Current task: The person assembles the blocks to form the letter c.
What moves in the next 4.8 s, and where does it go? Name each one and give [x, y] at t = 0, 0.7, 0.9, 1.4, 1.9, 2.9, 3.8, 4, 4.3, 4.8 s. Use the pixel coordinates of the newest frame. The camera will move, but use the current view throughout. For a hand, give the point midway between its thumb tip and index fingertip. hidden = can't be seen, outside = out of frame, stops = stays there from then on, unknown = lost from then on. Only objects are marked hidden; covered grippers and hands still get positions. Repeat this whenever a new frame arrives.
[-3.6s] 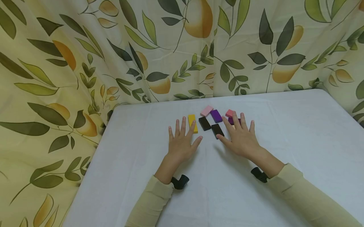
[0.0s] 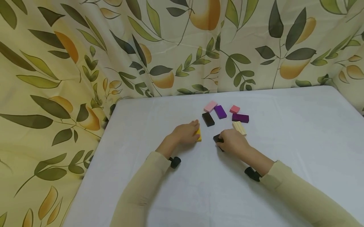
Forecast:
yellow block: [198, 134] [200, 141] [200, 144] [201, 147] stops
glossy black block: [218, 140] [216, 148] [216, 149] [215, 153] [213, 159] [207, 166] stops
left hand: [206, 128] [207, 136] [208, 138] [209, 141] unknown
right hand: [224, 142] [223, 149] [222, 152] [222, 156] [219, 162] [213, 169] [209, 169] stops

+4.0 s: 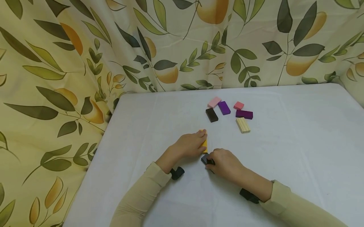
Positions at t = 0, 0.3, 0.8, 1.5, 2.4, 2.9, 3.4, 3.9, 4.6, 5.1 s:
cream block: [243, 125] [243, 125] [243, 125] [243, 125] [240, 122] [240, 123] [235, 125] [227, 129] [221, 131] [218, 130]
right hand: [213, 164] [213, 164] [213, 163] [224, 137] [242, 123] [247, 123] [243, 125] [236, 128] [228, 129] [225, 128]

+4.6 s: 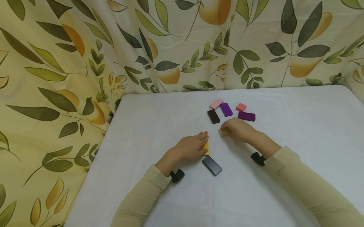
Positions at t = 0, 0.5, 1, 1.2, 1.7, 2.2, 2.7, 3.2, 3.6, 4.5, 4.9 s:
cream block: [223, 132] [220, 132] [215, 130] [213, 130] [208, 129] [208, 128] [207, 128] [207, 128] [211, 126] stops
right hand: [230, 131] [227, 130] [221, 129] [219, 128] [215, 127] [214, 127] [214, 127] [214, 126] [220, 123] [245, 118] [252, 115]

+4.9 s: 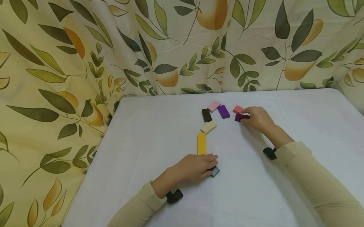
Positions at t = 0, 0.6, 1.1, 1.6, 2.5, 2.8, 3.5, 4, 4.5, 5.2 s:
dark plum block: [242, 117] [241, 118] [242, 127] [240, 135] [233, 151] [232, 157] [230, 165] [228, 171] [228, 175] [227, 175]
right hand: [248, 117] [249, 119] [250, 129] [249, 137] [243, 155] [241, 161] [239, 170] [238, 175] [237, 179] [236, 180]

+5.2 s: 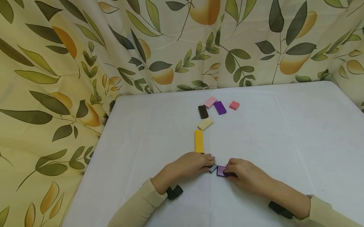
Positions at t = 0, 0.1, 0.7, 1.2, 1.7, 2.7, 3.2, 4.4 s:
right hand: [233, 176] [233, 176] [232, 174] [232, 172] [231, 150] [229, 117] [228, 109] [227, 117]

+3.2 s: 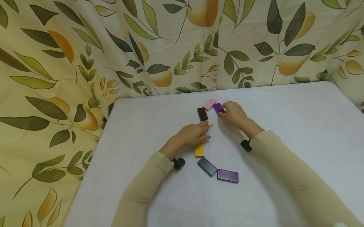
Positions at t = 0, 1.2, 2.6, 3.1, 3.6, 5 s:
bright violet block: [218, 109] [218, 113] [218, 119] [217, 120] [216, 120] hidden
right hand: [227, 111] [226, 119] [226, 120] [224, 120] [224, 122] [209, 116]

